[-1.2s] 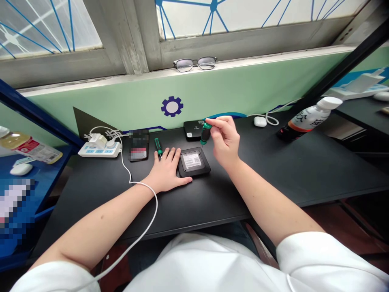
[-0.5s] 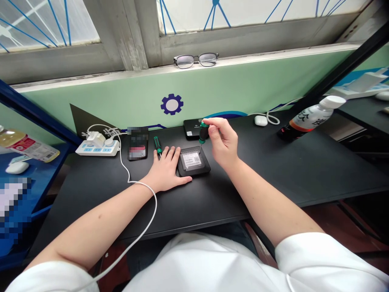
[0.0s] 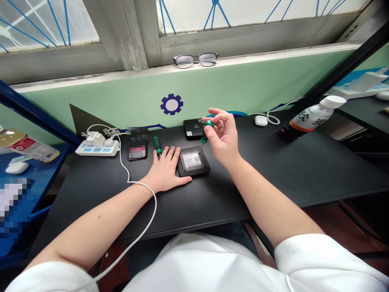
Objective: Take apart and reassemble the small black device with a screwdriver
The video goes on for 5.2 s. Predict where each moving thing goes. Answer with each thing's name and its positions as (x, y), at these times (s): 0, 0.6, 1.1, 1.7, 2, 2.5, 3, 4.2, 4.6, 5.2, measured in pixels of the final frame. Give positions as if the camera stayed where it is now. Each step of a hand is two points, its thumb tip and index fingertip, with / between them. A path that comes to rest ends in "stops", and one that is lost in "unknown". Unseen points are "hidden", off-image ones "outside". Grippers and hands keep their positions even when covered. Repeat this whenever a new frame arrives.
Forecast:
green and black screwdriver: (205, 136) (203, 138) (205, 137) (204, 138) (202, 138) (205, 137) (204, 139) (224, 143) stops
small black box device: (193, 161) (193, 161) (193, 161) (193, 161) (193, 161) (193, 161) (193, 161) (193, 161) (189, 157) (178, 150)
right hand: (206, 127)/(209, 122) (206, 129)/(200, 121) (203, 128)/(210, 125) (208, 133)/(196, 128) (198, 132)/(199, 121) (203, 128)/(207, 125) (201, 131)/(201, 127) (217, 132)/(221, 129) (190, 142)/(192, 144) (176, 169)/(173, 137)

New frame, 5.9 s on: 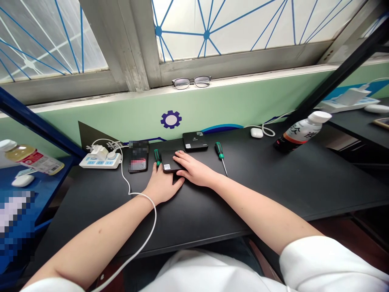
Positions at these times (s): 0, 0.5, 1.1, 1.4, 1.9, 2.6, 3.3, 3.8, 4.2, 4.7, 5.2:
green and black screwdriver: (221, 156) (221, 156) (221, 156) (221, 156) (221, 156) (221, 156) (221, 156) (221, 156) (221, 156) (215, 155) (210, 154)
small black box device: (174, 161) (175, 152) (176, 149) (176, 148) (176, 147) (172, 144) stops
small black box device: (195, 141) (195, 141) (195, 141) (195, 141) (195, 141) (195, 141) (199, 143) (200, 150) (187, 165) (188, 174) (190, 177)
left hand: (183, 177)/(180, 164) (179, 176)/(176, 170) (178, 176)/(175, 162) (178, 176)/(174, 161) (178, 175)/(174, 164) (178, 172)/(174, 163) (178, 172)/(175, 163) (178, 174)/(176, 164) (187, 186)/(171, 151) (185, 191)/(182, 155) (187, 193)/(186, 162)
right hand: (176, 172)/(170, 158) (176, 166)/(174, 153) (181, 160)/(176, 152) (182, 157)/(178, 152) (182, 160)/(181, 154) (181, 161)/(180, 151) (188, 151)/(192, 149) (190, 157)/(195, 143) (193, 152)/(179, 149) (204, 143)/(205, 143) (203, 144)/(205, 141)

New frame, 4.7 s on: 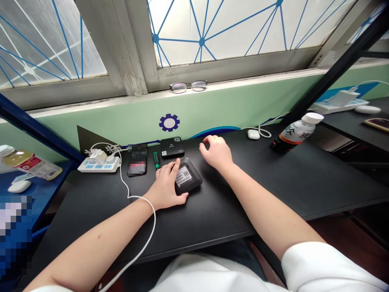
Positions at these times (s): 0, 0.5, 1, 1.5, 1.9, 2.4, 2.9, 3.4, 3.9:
green and black screwdriver: (213, 156) (208, 156) (203, 141) (194, 139) (178, 142) (176, 144) (174, 148) stops
right hand: (202, 145)/(203, 145) (202, 147)/(203, 144) (206, 130)/(209, 130) (196, 125)/(200, 125) (173, 144)/(176, 132) (172, 147)/(174, 134) (174, 150)/(169, 138) (181, 144)/(173, 144) (177, 145)/(167, 143)

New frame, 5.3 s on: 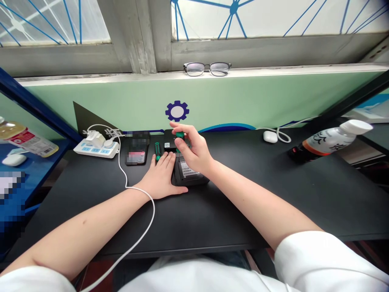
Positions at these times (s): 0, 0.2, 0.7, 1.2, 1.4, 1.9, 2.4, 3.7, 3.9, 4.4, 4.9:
right hand: (176, 140)/(172, 133) (186, 137)/(171, 134) (178, 141)/(173, 132) (172, 146)/(176, 137) (174, 142)/(172, 135) (175, 141)/(175, 135) (176, 137)/(183, 127) (175, 141)/(179, 126) (179, 142)/(177, 128) (182, 140)/(177, 129) (175, 141)/(179, 126)

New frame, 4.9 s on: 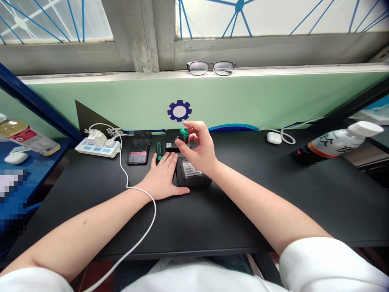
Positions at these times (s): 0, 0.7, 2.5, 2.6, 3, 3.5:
green and black screwdriver: (183, 139) (191, 134) (192, 165) (191, 166) (188, 168) (191, 165)
left hand: (189, 189)/(180, 155) (186, 185)/(184, 163) unknown
right hand: (178, 141)/(182, 126) (187, 131)/(196, 119) (185, 168)/(192, 156) (184, 169)/(190, 155) (198, 166)/(181, 159) (185, 170)/(189, 157)

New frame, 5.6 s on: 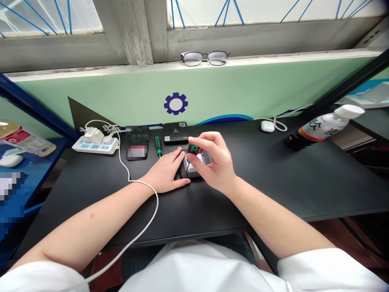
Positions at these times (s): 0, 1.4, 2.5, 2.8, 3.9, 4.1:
right hand: (190, 153)/(186, 141) (194, 154)/(194, 140) (189, 158)/(188, 143) (186, 158)/(186, 141) (191, 155)/(197, 137) (190, 156)/(192, 138)

